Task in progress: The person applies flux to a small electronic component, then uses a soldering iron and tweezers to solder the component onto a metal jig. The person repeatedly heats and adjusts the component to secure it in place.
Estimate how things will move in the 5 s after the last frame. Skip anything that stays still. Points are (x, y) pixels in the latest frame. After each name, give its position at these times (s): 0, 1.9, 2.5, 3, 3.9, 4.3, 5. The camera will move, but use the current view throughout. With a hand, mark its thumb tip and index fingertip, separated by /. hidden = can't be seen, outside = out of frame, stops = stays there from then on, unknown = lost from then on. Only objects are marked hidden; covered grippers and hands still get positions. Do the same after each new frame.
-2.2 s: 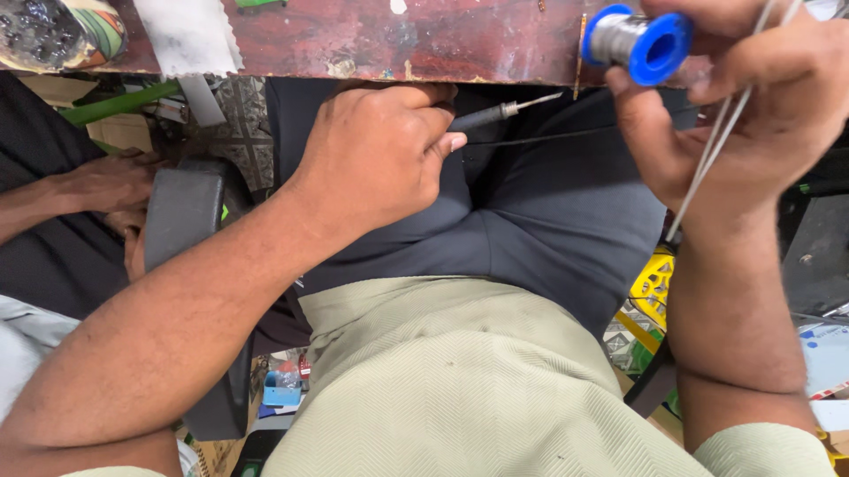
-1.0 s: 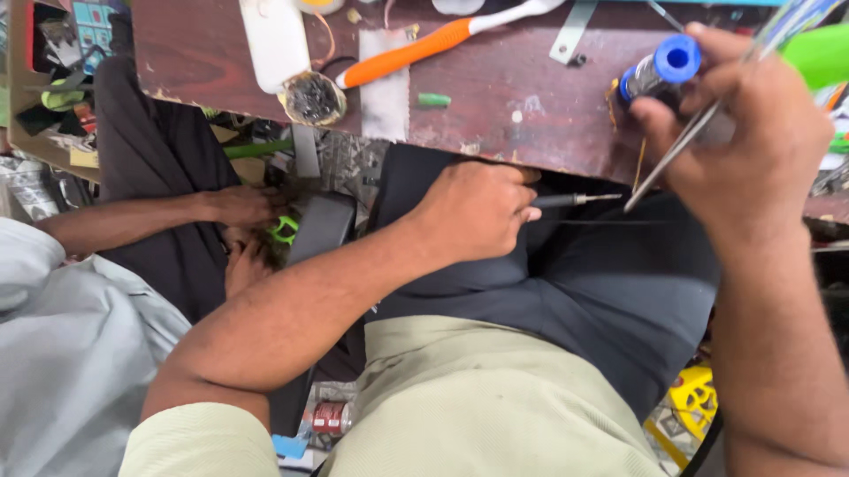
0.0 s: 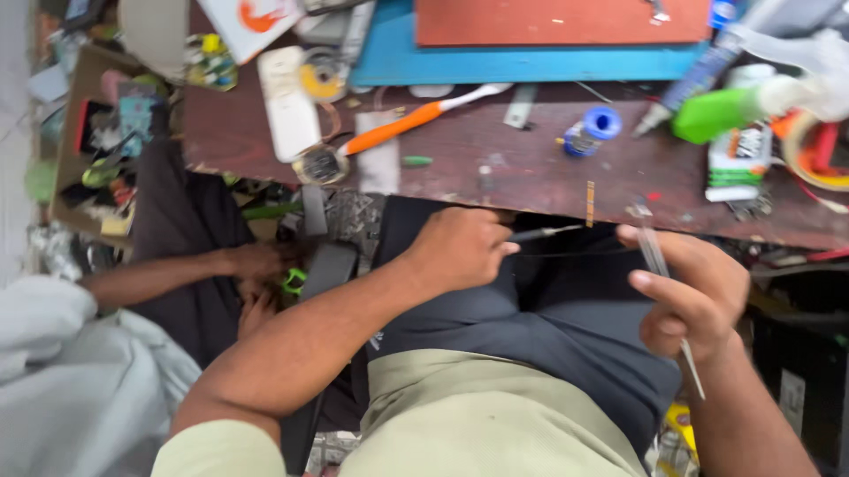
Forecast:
steel tweezers: (667, 294) hidden hidden (380, 119) (668, 208) (664, 203) (664, 213)
soldering iron: (533, 235) hidden (506, 241) (509, 240) (518, 241) stops
metal circuit board jig: (334, 27) hidden hidden (225, 99) (568, 196) (565, 171) (568, 180)
left hand: (513, 250)/(496, 248) (496, 242)/(500, 237) (510, 252)/(493, 251) (506, 251)/(485, 249) stops

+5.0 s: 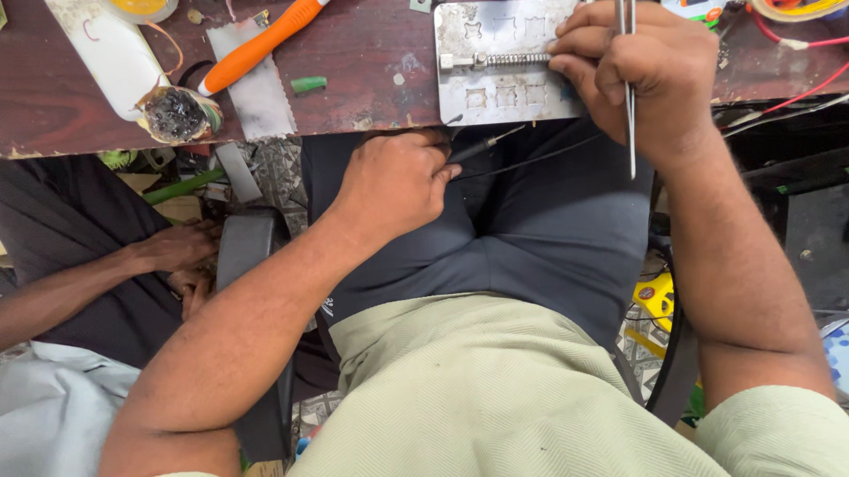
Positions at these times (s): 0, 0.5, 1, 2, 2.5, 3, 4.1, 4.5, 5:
steel tweezers: (627, 77) (616, 84) (681, 127) (613, 152) (613, 151) (652, 132) (641, 132) stops
right hand: (549, 51)/(612, 85) (545, 42)/(598, 80) (592, 119)/(645, 130) (595, 145)/(591, 132) (587, 143)/(609, 129) (606, 136)/(623, 113) (611, 132)/(632, 118) (609, 131)/(628, 121) (608, 134)/(625, 123)

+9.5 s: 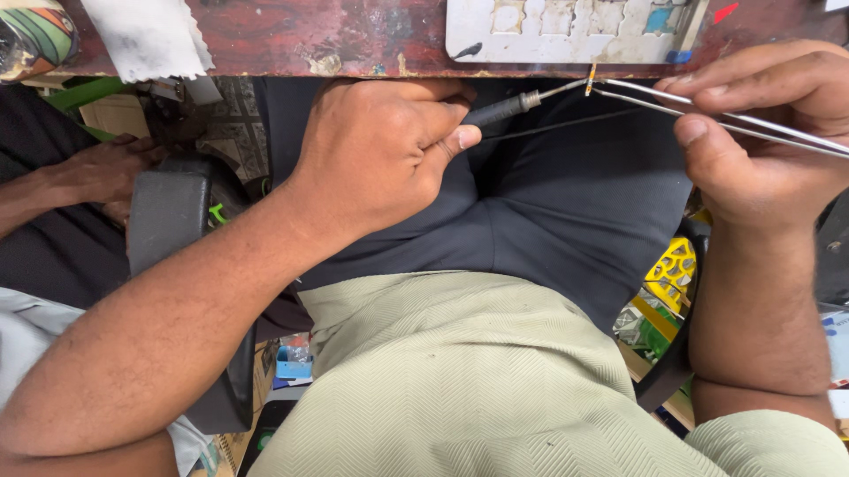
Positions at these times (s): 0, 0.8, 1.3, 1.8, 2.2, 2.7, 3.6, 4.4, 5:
steel tweezers: (727, 119) (749, 123) (767, 131) (751, 124) (735, 121) (734, 112) (734, 114) (728, 114) (725, 113)
right hand: (686, 118)/(722, 105) (676, 108)/(702, 100) (666, 113)/(689, 100) (667, 108)/(693, 91) (668, 105)/(695, 100) (685, 100)/(709, 100) (684, 105)/(713, 110) (684, 102)/(716, 105) (678, 104)/(710, 104)

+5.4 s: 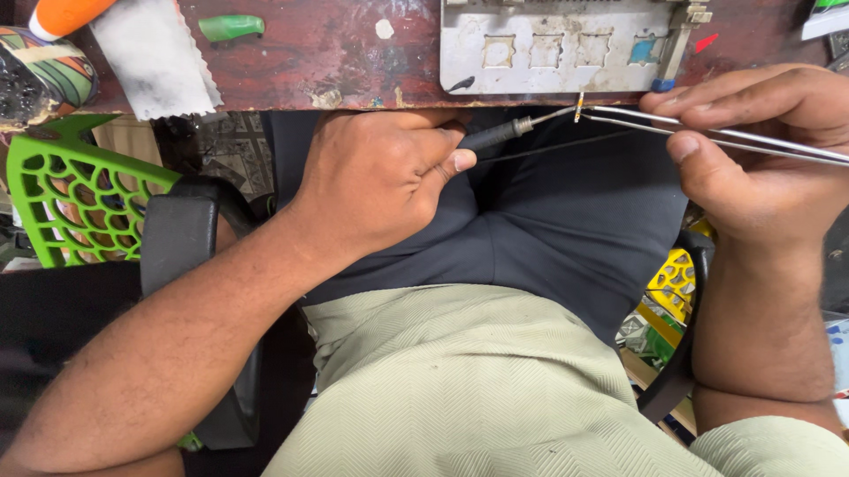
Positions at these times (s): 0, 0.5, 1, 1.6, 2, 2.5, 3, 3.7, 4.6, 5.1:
right hand: (672, 129)/(705, 127) (674, 128)/(705, 128) (675, 129)/(703, 132) (681, 127)/(718, 123) (690, 131)/(724, 122) (683, 133)/(719, 124) (674, 145)/(704, 133) (676, 149)/(705, 136) (685, 141)/(716, 126) (685, 139)/(716, 124)

